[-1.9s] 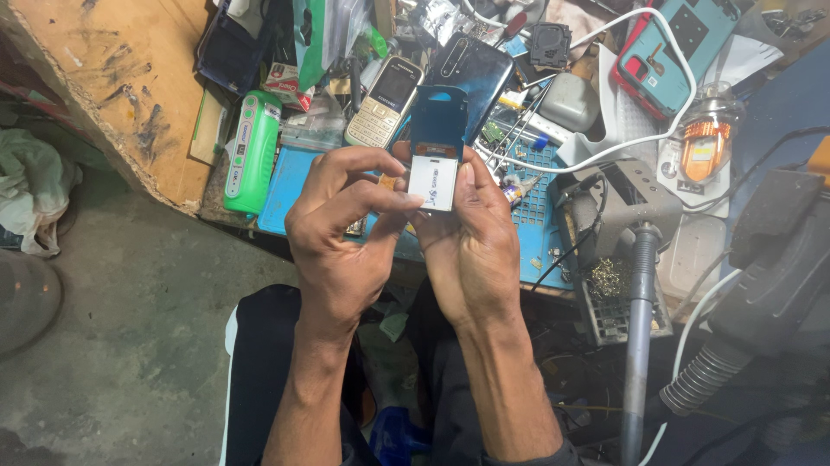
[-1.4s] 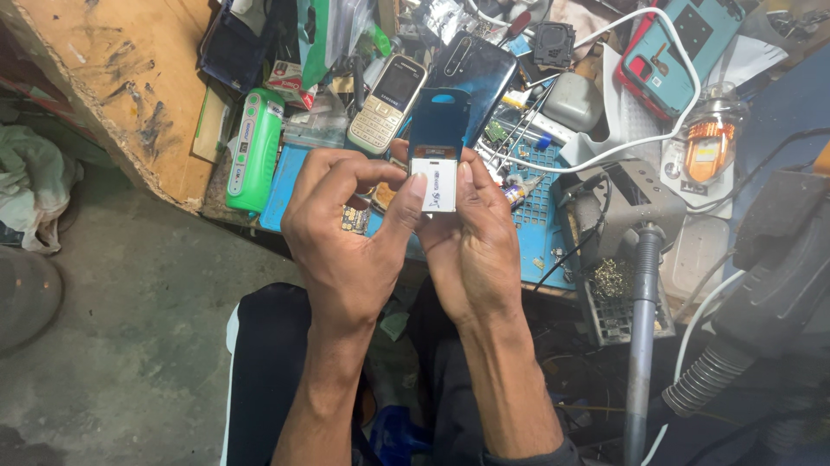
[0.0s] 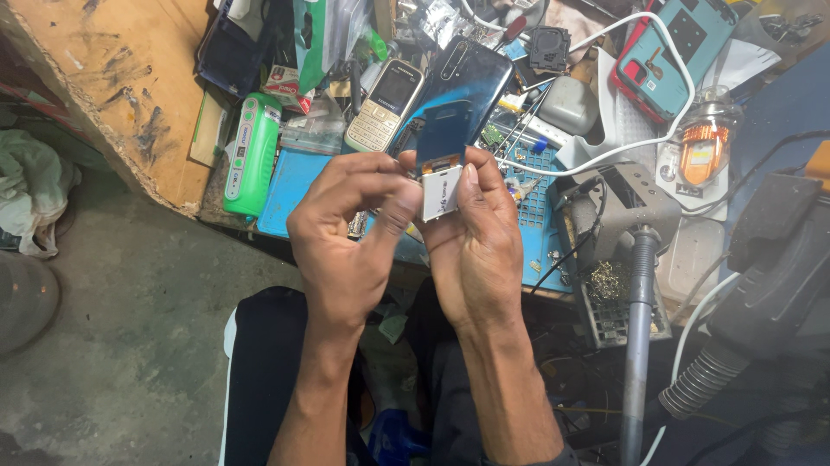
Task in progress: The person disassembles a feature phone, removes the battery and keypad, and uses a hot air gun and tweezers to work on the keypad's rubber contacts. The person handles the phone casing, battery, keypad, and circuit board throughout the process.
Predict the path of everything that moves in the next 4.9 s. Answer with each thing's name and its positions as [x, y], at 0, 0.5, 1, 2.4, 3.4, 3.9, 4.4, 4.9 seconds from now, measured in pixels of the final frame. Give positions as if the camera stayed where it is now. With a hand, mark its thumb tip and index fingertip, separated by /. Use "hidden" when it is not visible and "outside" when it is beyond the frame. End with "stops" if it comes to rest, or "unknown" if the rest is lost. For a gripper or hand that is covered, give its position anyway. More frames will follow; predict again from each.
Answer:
blue phone circuit board with white keypad contacts: [441, 150] [362, 164] [347, 165] [341, 168] [375, 179] [392, 192] [403, 195] [400, 188]
small white-backed LCD screen with ribbon cable: [441, 192] [383, 197] [368, 187] [359, 184] [393, 180] [412, 183] [425, 186] [435, 183]
left hand: [418, 191]/[409, 178] [324, 164]/[361, 106] [307, 167]/[336, 106] [308, 163]/[334, 114] [362, 156]/[374, 112] [376, 163]/[398, 132] [387, 170]/[405, 139] [379, 165]/[400, 132]
right hand: [473, 172]/[451, 152] [398, 178]/[403, 163] [352, 213]/[384, 172] [364, 204]/[367, 177] [391, 179]/[391, 166] [417, 171]/[416, 173] [433, 169]/[428, 178] [428, 166]/[422, 165]

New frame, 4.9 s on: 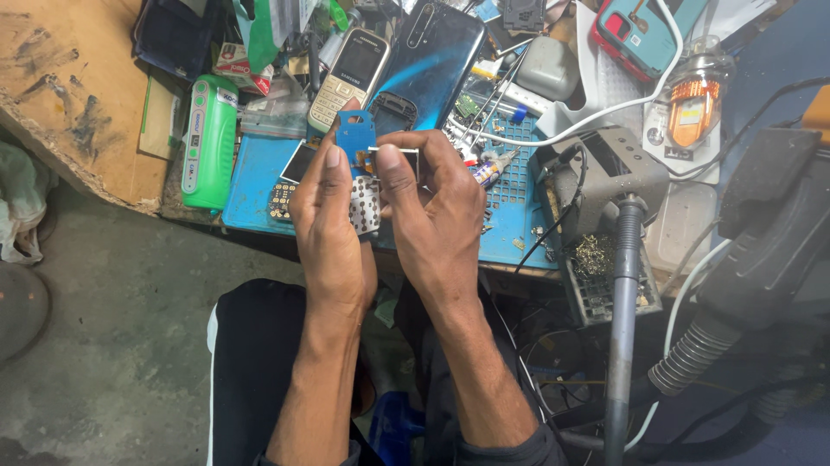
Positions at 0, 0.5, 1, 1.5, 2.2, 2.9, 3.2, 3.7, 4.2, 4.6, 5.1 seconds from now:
blue phone circuit board with white keypad contacts: [359, 172] [357, 174] [357, 176] [342, 174] [281, 167] [301, 174] [294, 172] [303, 181] [278, 192] [245, 192] [279, 199]
small white-backed LCD screen with ribbon cable: [396, 164] [394, 166] [402, 166] [415, 158] [368, 160] [374, 200] [362, 203] [369, 182] [346, 194] [406, 172] [368, 186]
left hand: [330, 149]/[356, 111] [322, 146]/[367, 124] [322, 151]/[366, 134] [300, 148]/[346, 125] [339, 158]/[296, 133] [353, 167]/[309, 127] [341, 162]/[307, 138] [354, 172]/[307, 131] [329, 186]/[287, 155] [223, 162]/[261, 152] [243, 173]/[294, 160]
right hand: [383, 146]/[381, 145] [393, 146]/[386, 151] [407, 143]/[394, 151] [425, 140]/[408, 145] [353, 181]/[364, 133] [380, 164]/[374, 171] [366, 172]/[364, 164] [379, 159]/[383, 160] [364, 183]/[374, 161] [429, 166]/[432, 158] [389, 183]/[390, 170]

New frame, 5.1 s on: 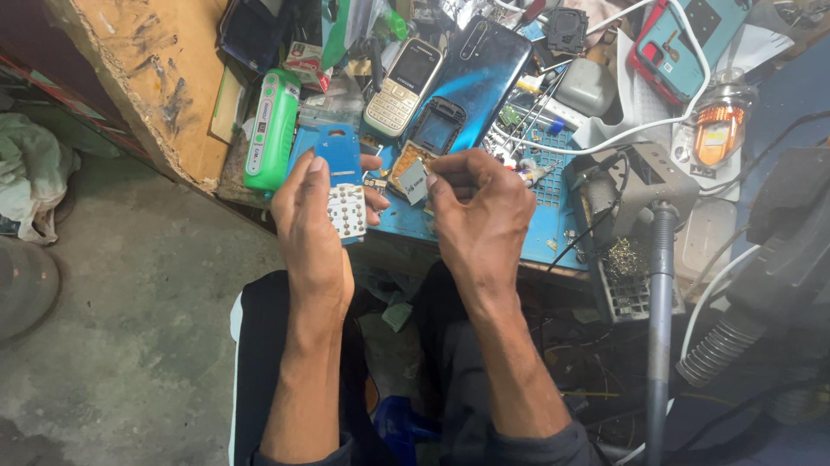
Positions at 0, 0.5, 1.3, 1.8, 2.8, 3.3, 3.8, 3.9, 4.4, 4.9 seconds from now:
blue phone circuit board with white keypad contacts: [341, 184] [360, 189] [406, 196] [418, 199] [385, 170] [389, 164] [390, 169] stops
gray soldering iron: [661, 291] [661, 291] [661, 291] [664, 331] [576, 229] [534, 247] [503, 270] [498, 268] [491, 274] [490, 274]
left hand: [314, 157]/[356, 150] [354, 160]/[381, 157] [369, 163]/[421, 151] [391, 179]/[429, 144] [381, 174]/[391, 127] [407, 183]/[392, 123] [360, 160]/[388, 125] [361, 158]/[387, 125] stops
right hand: [438, 179]/[440, 167] [440, 174]/[451, 172] [609, 343]/[625, 288] [656, 325]/[671, 275] [569, 189]/[548, 182] [511, 218]/[515, 203] [466, 240]/[486, 229] [462, 243]/[480, 234] [456, 241]/[485, 237] [452, 243]/[484, 242]

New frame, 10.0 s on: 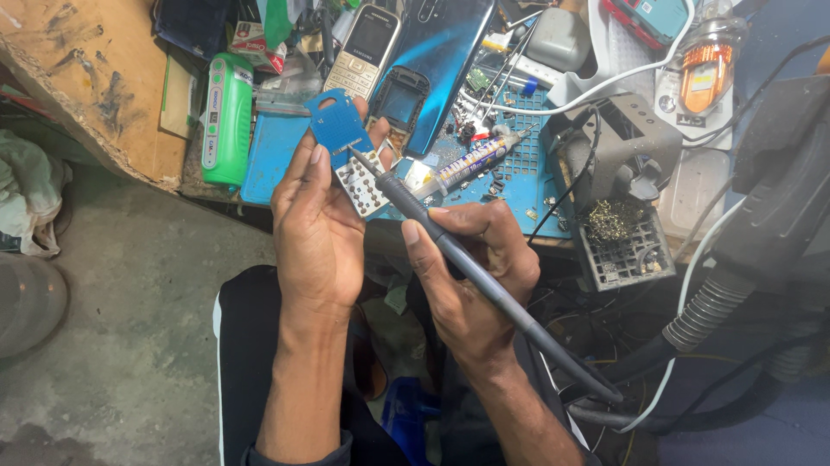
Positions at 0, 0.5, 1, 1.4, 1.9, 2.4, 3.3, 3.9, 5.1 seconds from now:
gray soldering iron: [451, 250] [448, 252] [452, 250] [448, 252] [449, 250] [444, 254] [439, 256] [427, 262] [458, 249]
right hand: [412, 226]/[439, 222] [411, 229]/[435, 223] [415, 227]/[439, 219] [409, 225]/[434, 220] [413, 223]/[438, 218] [409, 225]/[434, 220] [404, 229]/[429, 225] [393, 237]/[418, 228] [414, 225]/[433, 224]

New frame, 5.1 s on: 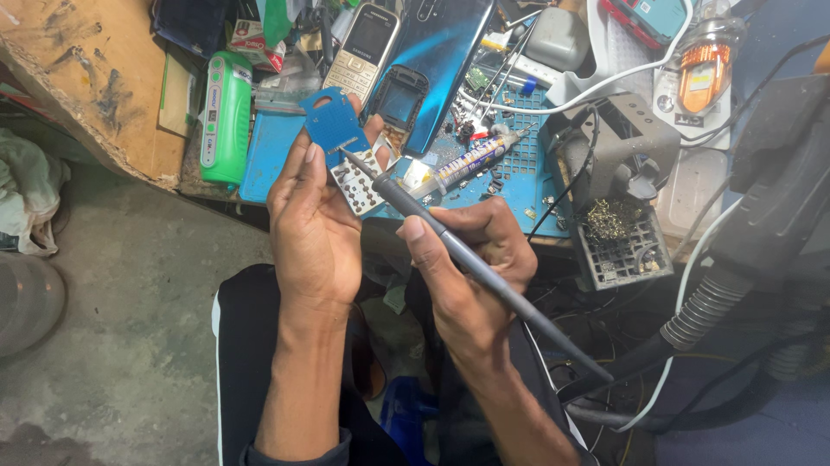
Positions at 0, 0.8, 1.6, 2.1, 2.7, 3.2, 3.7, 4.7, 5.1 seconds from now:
gray soldering iron: [458, 249] [457, 245] [452, 247] [448, 251] [450, 250] [441, 253] [441, 253] [438, 254] [444, 252]

